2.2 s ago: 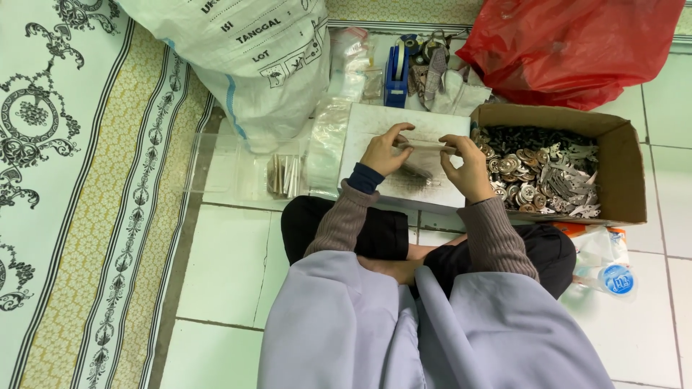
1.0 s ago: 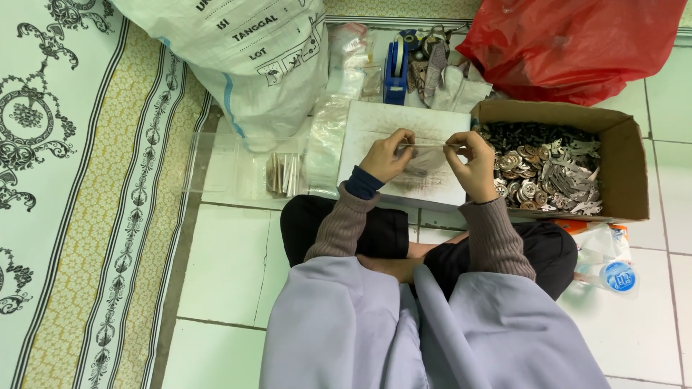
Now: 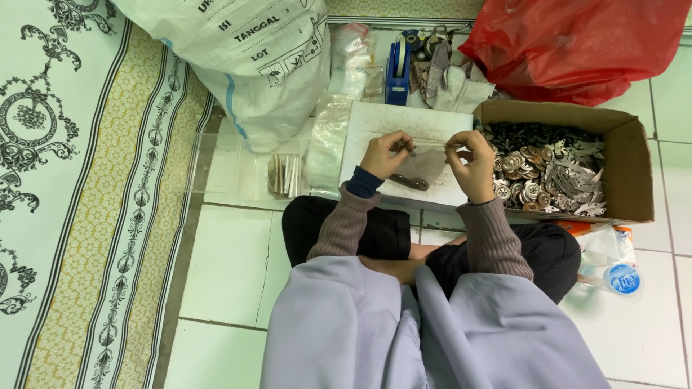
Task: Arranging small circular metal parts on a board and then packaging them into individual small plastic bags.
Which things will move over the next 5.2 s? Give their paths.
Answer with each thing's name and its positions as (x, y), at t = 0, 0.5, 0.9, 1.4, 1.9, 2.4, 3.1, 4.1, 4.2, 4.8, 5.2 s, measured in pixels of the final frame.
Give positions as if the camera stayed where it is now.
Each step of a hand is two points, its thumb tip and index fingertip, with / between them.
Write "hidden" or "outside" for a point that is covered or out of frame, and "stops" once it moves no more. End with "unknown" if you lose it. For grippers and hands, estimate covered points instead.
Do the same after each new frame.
left hand: (409, 149)/(412, 148) (413, 148)/(412, 135) (418, 145)/(416, 139) (417, 154)/(418, 149) (418, 153)/(420, 141) (423, 154)/(426, 144) (421, 155)/(427, 141) (418, 149)/(416, 128) (417, 150)/(416, 128) (430, 156)/(429, 138) (421, 149)/(416, 128)
right hand: (448, 145)/(449, 142) (445, 159)/(434, 158) (453, 143)/(450, 140) (453, 144)/(451, 142) (446, 156)/(456, 138) (445, 149)/(443, 141) (452, 152)/(443, 150) (446, 152)/(447, 143) (446, 153)/(447, 143) (451, 146)/(449, 151) (452, 147)/(441, 162)

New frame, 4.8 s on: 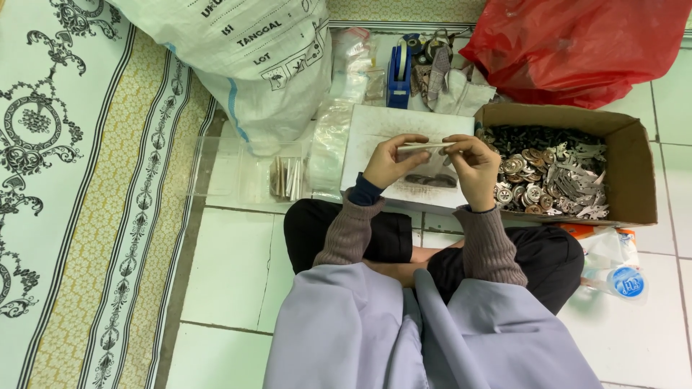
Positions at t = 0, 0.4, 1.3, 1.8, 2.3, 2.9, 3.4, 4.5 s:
small clear plastic bag of metal parts with folded top: (430, 161) (418, 158) (423, 162) (425, 159) (426, 166) (420, 162) (424, 160) (412, 165)
left hand: (429, 157)/(428, 139) (420, 150)/(415, 129) (421, 150)/(424, 150) (420, 157)/(415, 134) (417, 156)/(418, 152) (415, 154)/(417, 143) (415, 150)/(417, 145) (409, 155)/(404, 135)
right hand: (450, 147)/(448, 152) (451, 148)/(440, 163) (442, 152)/(439, 145) (449, 160)/(435, 147) (442, 156)/(437, 148) (441, 158)/(435, 143) (448, 147)/(443, 139) (435, 159)/(424, 148)

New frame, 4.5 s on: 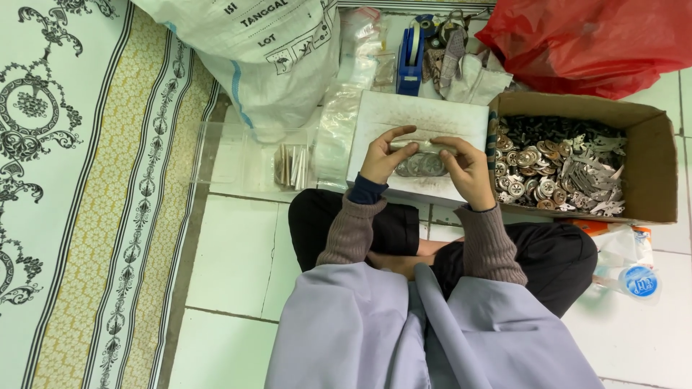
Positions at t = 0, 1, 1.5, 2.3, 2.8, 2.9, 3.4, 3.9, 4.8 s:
small clear plastic bag of metal parts with folded top: (421, 159) (419, 166) (392, 164) (383, 148) (381, 146) (381, 146) (378, 144) stops
left hand: (418, 148)/(413, 126) (414, 154)/(416, 146) (386, 154)/(387, 148) (376, 144)/(379, 138) (374, 142)/(377, 136) (374, 143)/(376, 136) (372, 141)/(373, 136) stops
right hand: (445, 152)/(434, 141) (432, 155)/(431, 148) (404, 151)/(402, 144) (423, 60)/(426, 64) (420, 65)/(425, 71) (421, 62)/(426, 69) (416, 81)/(424, 86) (412, 88)/(420, 93) (434, 83)/(436, 84)

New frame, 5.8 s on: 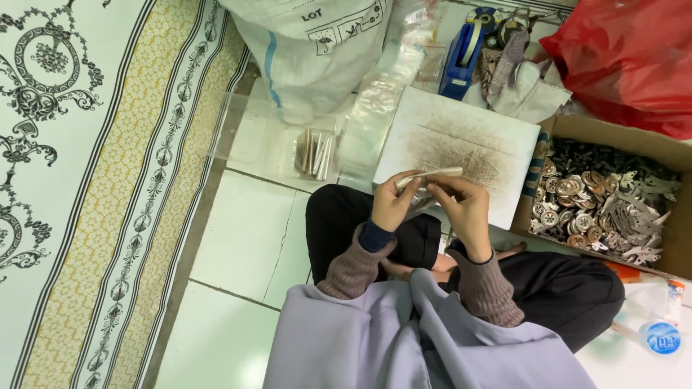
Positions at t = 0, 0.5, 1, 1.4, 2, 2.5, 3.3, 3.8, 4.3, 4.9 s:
small clear plastic bag of metal parts with folded top: (426, 186) (425, 182) (426, 184) (425, 177) (424, 176) (426, 178) (428, 176) (430, 173) (408, 172) (332, 173)
left hand: (419, 180)/(421, 173) (418, 179)/(422, 172) (424, 184)/(425, 175) (421, 173)/(421, 171) (418, 167)/(417, 162) (423, 168)/(420, 162) (431, 172)/(427, 164) (432, 179)/(426, 161) (406, 175)/(401, 159) (313, 181)/(316, 175)
right hand: (429, 187)/(431, 176) (430, 187)/(431, 174) (434, 186)/(456, 150) (423, 184)/(470, 144) (434, 176)/(434, 169) (440, 168)/(436, 164) (430, 170)/(433, 165) (434, 166)/(437, 159) (424, 172)/(419, 164) (355, 165)/(347, 159)

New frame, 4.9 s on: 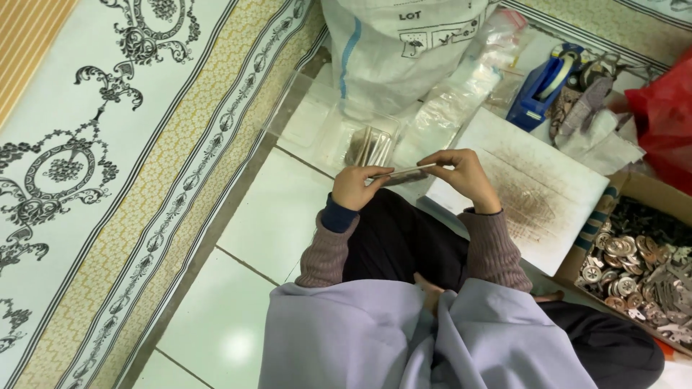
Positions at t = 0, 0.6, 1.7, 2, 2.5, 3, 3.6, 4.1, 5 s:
small clear plastic bag of metal parts with folded top: (404, 175) (345, 131) (362, 147) (363, 147) (363, 146) (361, 145) hidden hidden hidden
left hand: (385, 178)/(390, 173) (336, 148)/(332, 150) (355, 158)/(350, 144) (360, 156)/(351, 142) (354, 157)/(350, 142) (365, 151)/(354, 135) (361, 142)/(353, 139) (363, 150)/(349, 138) (365, 151)/(351, 141)
right hand: (428, 172)/(423, 164) (359, 117)/(352, 112) (381, 132)/(367, 129) (380, 133)/(365, 125) (378, 133)/(365, 124) (377, 131)/(365, 125) (382, 146)/(380, 130) (384, 132)/(379, 121) (380, 135)/(382, 122)

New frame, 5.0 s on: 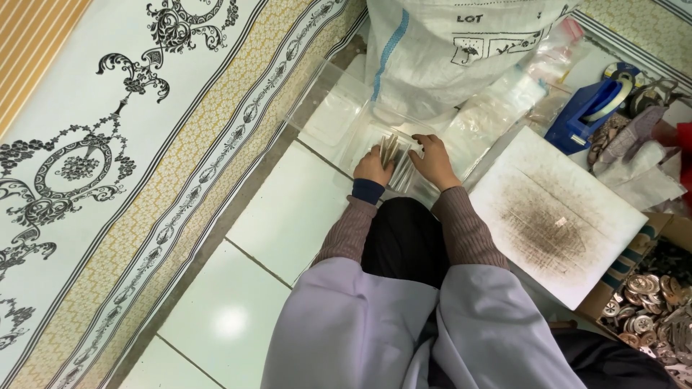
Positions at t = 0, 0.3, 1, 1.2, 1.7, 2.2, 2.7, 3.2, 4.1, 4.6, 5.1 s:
small round metal disc: hidden hidden hidden hidden hidden hidden hidden hidden hidden (633, 283) (564, 248)
left hand: (391, 163)/(377, 149) (391, 162)/(378, 150) (391, 161)/(378, 150) (392, 161)/(378, 150) (391, 161)/(377, 150) (389, 166)/(383, 150) (405, 165)/(397, 146) (499, 199)/(498, 179) (577, 272)/(579, 264) (609, 282)/(635, 273) (556, 250)/(564, 239)
right hand: (411, 150)/(415, 136) (411, 151)/(415, 137) (411, 151)/(415, 138) (411, 151)/(415, 138) (411, 152)/(415, 139) (413, 161)/(409, 148) (423, 150)/(421, 137) (513, 195)/(513, 179) (583, 286)/(595, 282) (628, 279)/(633, 278) (589, 278)/(591, 266)

